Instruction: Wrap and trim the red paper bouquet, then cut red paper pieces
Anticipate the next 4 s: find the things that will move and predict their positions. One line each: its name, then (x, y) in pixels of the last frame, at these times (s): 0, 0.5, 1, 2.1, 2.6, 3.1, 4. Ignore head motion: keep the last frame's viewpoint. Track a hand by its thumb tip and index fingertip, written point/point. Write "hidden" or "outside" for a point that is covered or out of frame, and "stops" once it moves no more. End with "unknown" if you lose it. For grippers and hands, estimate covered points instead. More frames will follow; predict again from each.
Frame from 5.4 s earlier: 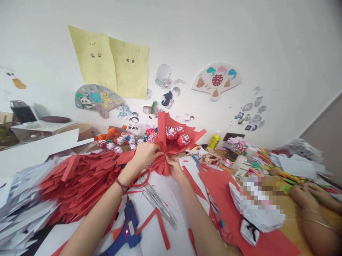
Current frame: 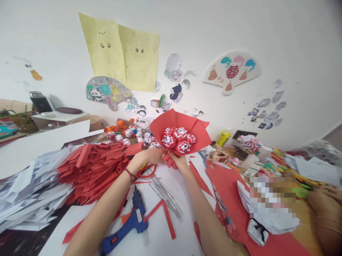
red paper flower bouquet: (178, 138) (178, 138) (177, 137) (183, 139) (184, 140) (196, 135) (221, 125)
scissors with yellow and orange handles: (148, 169) (148, 169) (148, 169) (148, 169) (148, 169) (152, 161) (155, 140)

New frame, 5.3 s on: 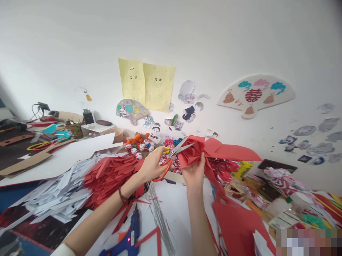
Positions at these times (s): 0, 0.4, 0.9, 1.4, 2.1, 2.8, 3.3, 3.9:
red paper flower bouquet: (211, 156) (208, 155) (209, 156) (208, 156) (208, 156) (224, 158) (211, 156) (204, 155)
scissors with yellow and orange handles: (172, 153) (171, 153) (170, 155) (169, 155) (168, 155) (160, 173) (162, 168) (168, 165)
left hand: (172, 165)/(169, 152) (171, 163)/(168, 152) (171, 163)/(167, 154) (170, 163)/(166, 155) (167, 161)/(164, 155) (163, 180)/(156, 175) (166, 175)/(160, 167) (170, 173)/(163, 163)
right hand: (201, 152)/(195, 147) (200, 152)/(193, 147) (200, 152)/(194, 147) (200, 152)/(193, 146) (200, 152)/(194, 147) (209, 154)/(208, 152) (204, 152)/(200, 150) (198, 153)/(194, 148)

